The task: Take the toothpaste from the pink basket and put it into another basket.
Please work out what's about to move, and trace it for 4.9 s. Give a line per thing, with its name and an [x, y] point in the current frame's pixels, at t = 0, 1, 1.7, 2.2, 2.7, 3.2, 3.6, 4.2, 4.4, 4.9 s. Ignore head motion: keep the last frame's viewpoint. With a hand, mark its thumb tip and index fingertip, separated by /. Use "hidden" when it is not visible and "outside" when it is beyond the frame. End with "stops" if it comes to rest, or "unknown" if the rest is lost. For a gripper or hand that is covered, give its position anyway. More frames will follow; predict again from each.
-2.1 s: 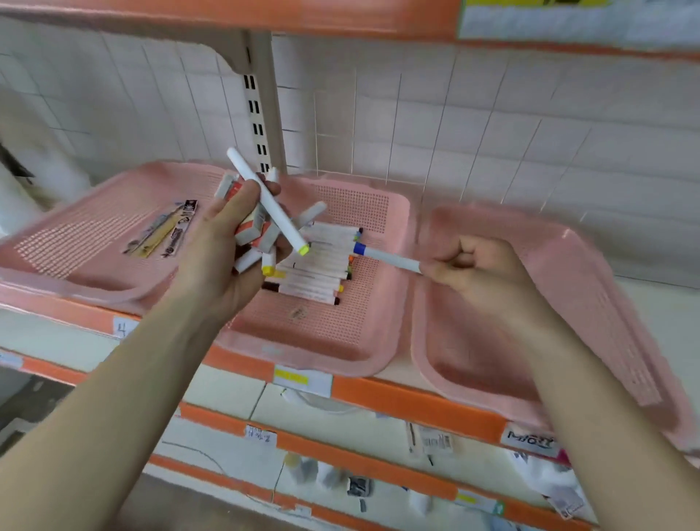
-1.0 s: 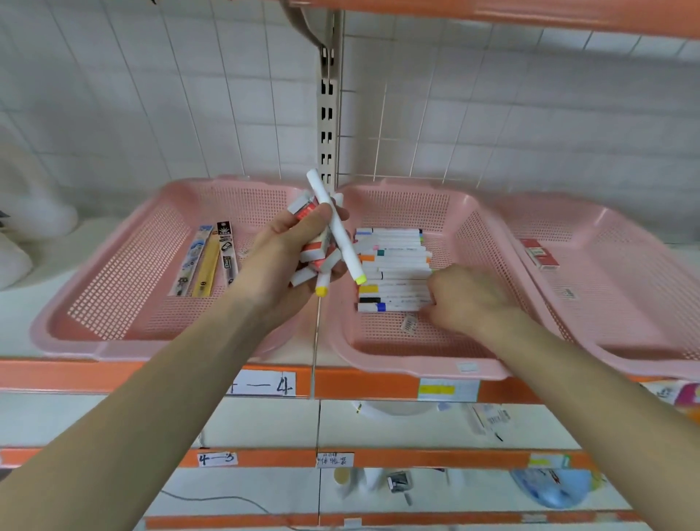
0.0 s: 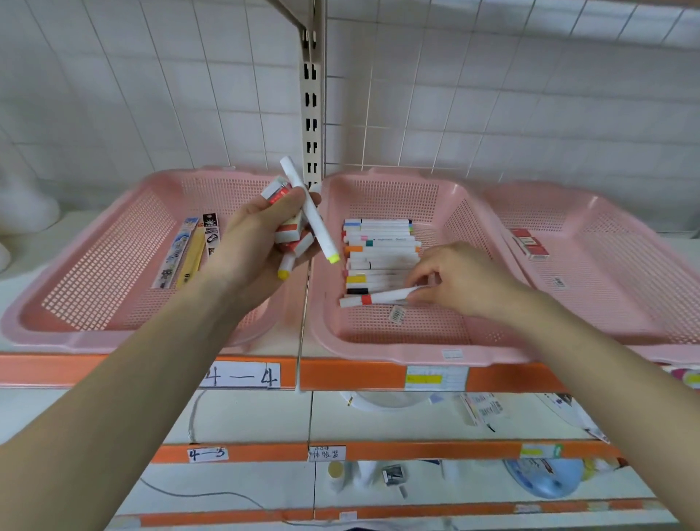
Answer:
white marker with red band: [383, 297] [502, 287] stops
white marker with neon yellow end: [311, 210] [346, 226] [381, 263] [380, 317] [456, 301] stops
white marker with golden yellow end: [289, 261] [317, 273] [293, 279] [299, 293] [374, 293] [444, 292] [496, 292] [496, 275] [493, 275] [529, 268]
red and white eraser: [278, 193] [315, 204] [290, 207] [309, 216] [378, 227] [544, 216] [590, 238] [518, 265] [511, 261] hidden
red and white eraser: [289, 230] [328, 244] [308, 245] [322, 256] [373, 275] [488, 282] [522, 261] [518, 242] [514, 239] [551, 232]
red and white eraser: hidden hidden [303, 266] [312, 279] [361, 289] [478, 292] [513, 279] [509, 262] [506, 262] [543, 255]
left hand: [303, 193]/[318, 200] [338, 211]/[345, 212] [311, 212]/[317, 217] [330, 227]/[337, 232] [398, 236]/[400, 235] [512, 244]/[509, 225] [535, 235]/[538, 228] [519, 207]/[531, 214] [513, 188]/[526, 212] [580, 179]/[546, 207]
right hand: [405, 298]/[400, 285] [367, 241]/[365, 250] [402, 273]/[400, 271] [406, 320]/[411, 315] [420, 222]/[412, 209] [549, 209]/[565, 212] [590, 243]/[612, 236] [524, 272]/[543, 272] [521, 268]/[539, 265] [561, 233]/[562, 220]

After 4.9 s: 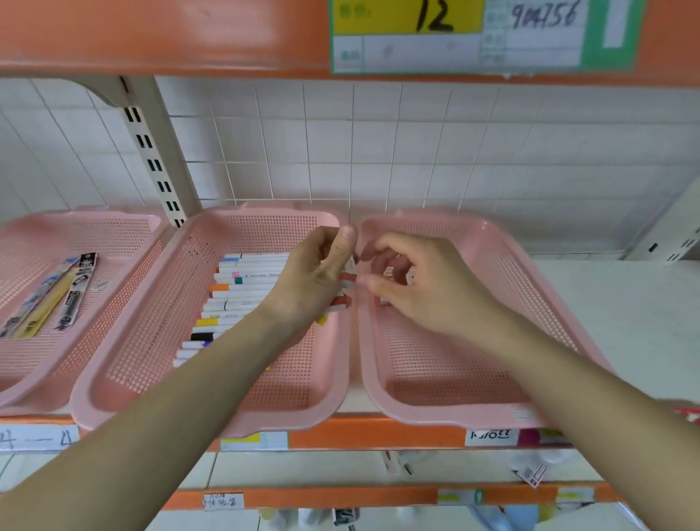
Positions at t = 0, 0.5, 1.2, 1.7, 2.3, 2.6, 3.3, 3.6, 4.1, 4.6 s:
white marker with golden yellow end: [322, 317] [350, 332] hidden hidden hidden [327, 308] [352, 298] [344, 261] [325, 272] [243, 276]
red and white eraser: [348, 277] [386, 287] [432, 304] [420, 294] [415, 290] hidden hidden hidden hidden hidden
red and white eraser: [339, 302] [371, 326] [342, 317] [332, 310] [330, 306] [340, 293] [389, 283] [411, 301] [394, 309] hidden
left hand: [352, 222]/[360, 247] [361, 227]/[389, 253] [338, 221]/[365, 259] [333, 227]/[360, 259] [330, 227]/[356, 257] [311, 213]/[345, 243] [339, 261]/[353, 246] [326, 280]/[358, 237] [320, 289]/[326, 272] [245, 281]/[244, 279]
right hand: [358, 278]/[362, 263] [394, 295]/[386, 269] [439, 313]/[435, 306] [424, 299]/[430, 293] [398, 299]/[395, 278] [377, 261]/[379, 257] [380, 285]/[385, 272] [409, 311]/[411, 300] [402, 315]/[411, 315] [327, 267]/[323, 257]

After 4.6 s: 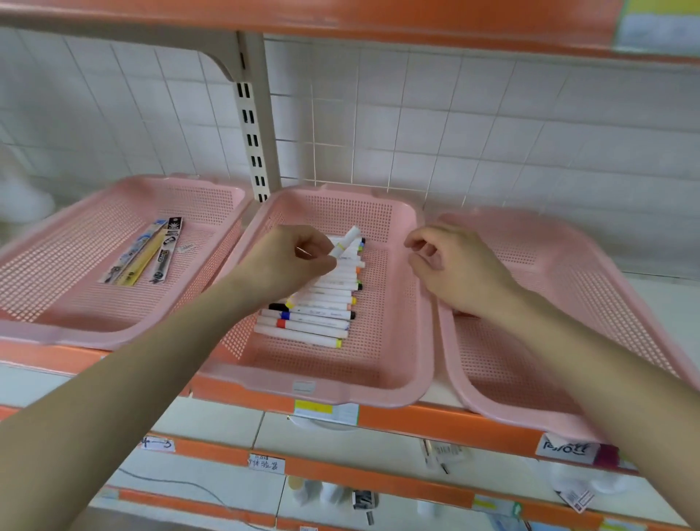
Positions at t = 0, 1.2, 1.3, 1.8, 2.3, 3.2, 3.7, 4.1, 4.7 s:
left hand: [334, 260]/[334, 258] [374, 267]/[374, 248] [406, 270]/[402, 247] outside outside outside outside outside outside
right hand: [412, 256]/[407, 246] [423, 282]/[423, 260] [465, 294]/[467, 262] outside outside outside outside outside outside

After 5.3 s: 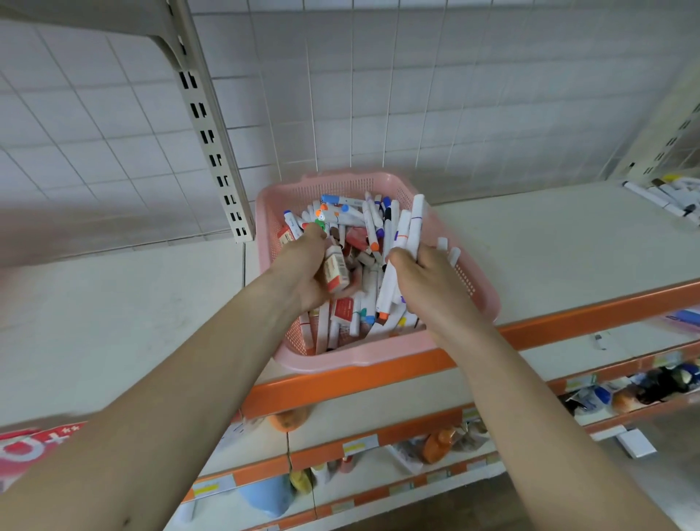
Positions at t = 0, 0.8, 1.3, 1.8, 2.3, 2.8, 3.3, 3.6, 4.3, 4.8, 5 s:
white marker with purple end: [415, 230] [380, 214] [107, 262] outside outside outside outside outside outside stops
white marker with brown band: hidden [361, 200] [72, 300] outside outside outside outside outside outside outside outside
white marker with orange end: [393, 268] [368, 263] [79, 321] outside outside outside outside outside outside outside outside
white marker with purple band: hidden [349, 248] [42, 320] outside outside outside outside outside outside outside outside
red and white eraser: [336, 268] [196, 324] [41, 386] outside outside outside outside outside outside outside outside
left hand: [327, 235]/[340, 244] [364, 210]/[373, 242] [37, 257]/[54, 311] outside outside outside outside outside outside outside outside
right hand: [397, 252]/[392, 271] [363, 230]/[366, 231] [87, 282]/[68, 316] outside outside outside outside outside outside outside outside

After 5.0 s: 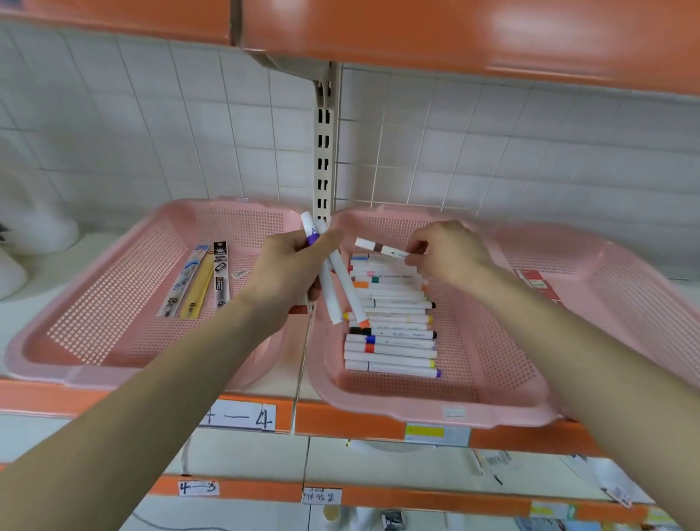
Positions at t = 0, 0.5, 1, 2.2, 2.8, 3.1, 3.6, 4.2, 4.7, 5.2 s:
white marker with brown band: [388, 251] [379, 253] [373, 255] stops
white marker with orange end: [343, 276] [324, 275] [357, 258] [381, 263] stops
white marker with purple band: [322, 268] [300, 267] [336, 252] [322, 260] [340, 243] [374, 243] [379, 268] stops
red and white eraser: hidden hidden hidden hidden hidden [344, 253] [331, 261] [460, 284] [632, 304] [658, 307]
red and white eraser: [299, 308] [280, 304] [321, 290] [305, 298] [334, 295] [329, 300] [298, 315] [413, 336] [595, 339] [613, 324]
left hand: [340, 228]/[331, 260] [312, 226]/[309, 256] [347, 211]/[344, 241] [328, 221]/[323, 246] [348, 211]/[343, 237] [334, 232]/[334, 241] [324, 263]/[319, 257] [450, 279]/[443, 279] [582, 338]/[589, 296] [617, 316]/[619, 309]
right hand: [407, 258]/[410, 255] [397, 252]/[394, 252] [380, 256]/[370, 260] [406, 260]/[403, 259] [358, 276]/[354, 268] [400, 253]/[395, 250] [401, 265]/[396, 260] [461, 299]/[466, 275] [630, 315]/[653, 303] [657, 299]/[645, 285]

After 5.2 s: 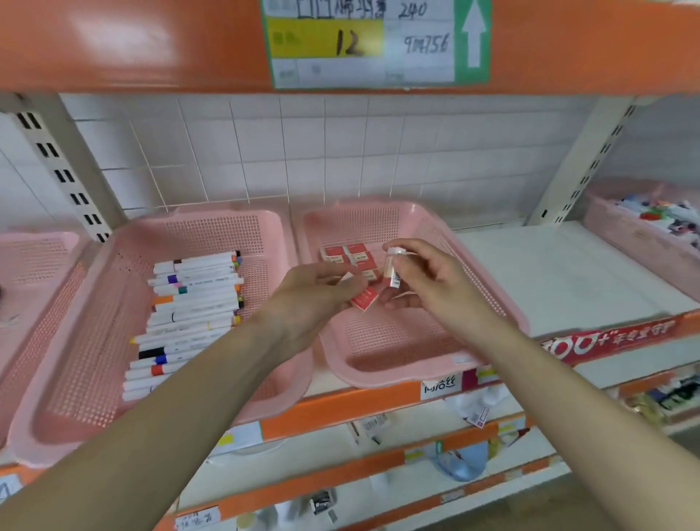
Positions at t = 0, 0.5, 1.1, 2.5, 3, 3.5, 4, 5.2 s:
red and white eraser: [395, 268] [400, 253] [401, 227] [379, 246] [381, 245] hidden hidden hidden
red and white eraser: [362, 292] [357, 277] [380, 265] [376, 286] [376, 285] hidden hidden hidden
left hand: [363, 284]/[366, 277] [369, 276]/[370, 262] [388, 272]/[383, 259] [380, 293]/[359, 271] [381, 284]/[362, 273] [415, 249]/[395, 230] [462, 252]/[443, 230] outside/[684, 232]
right hand: [393, 261]/[383, 250] [400, 260]/[396, 248] [402, 237]/[396, 226] [394, 247]/[391, 249] [388, 240]/[390, 248] [457, 229]/[445, 222] [537, 248]/[533, 216] outside

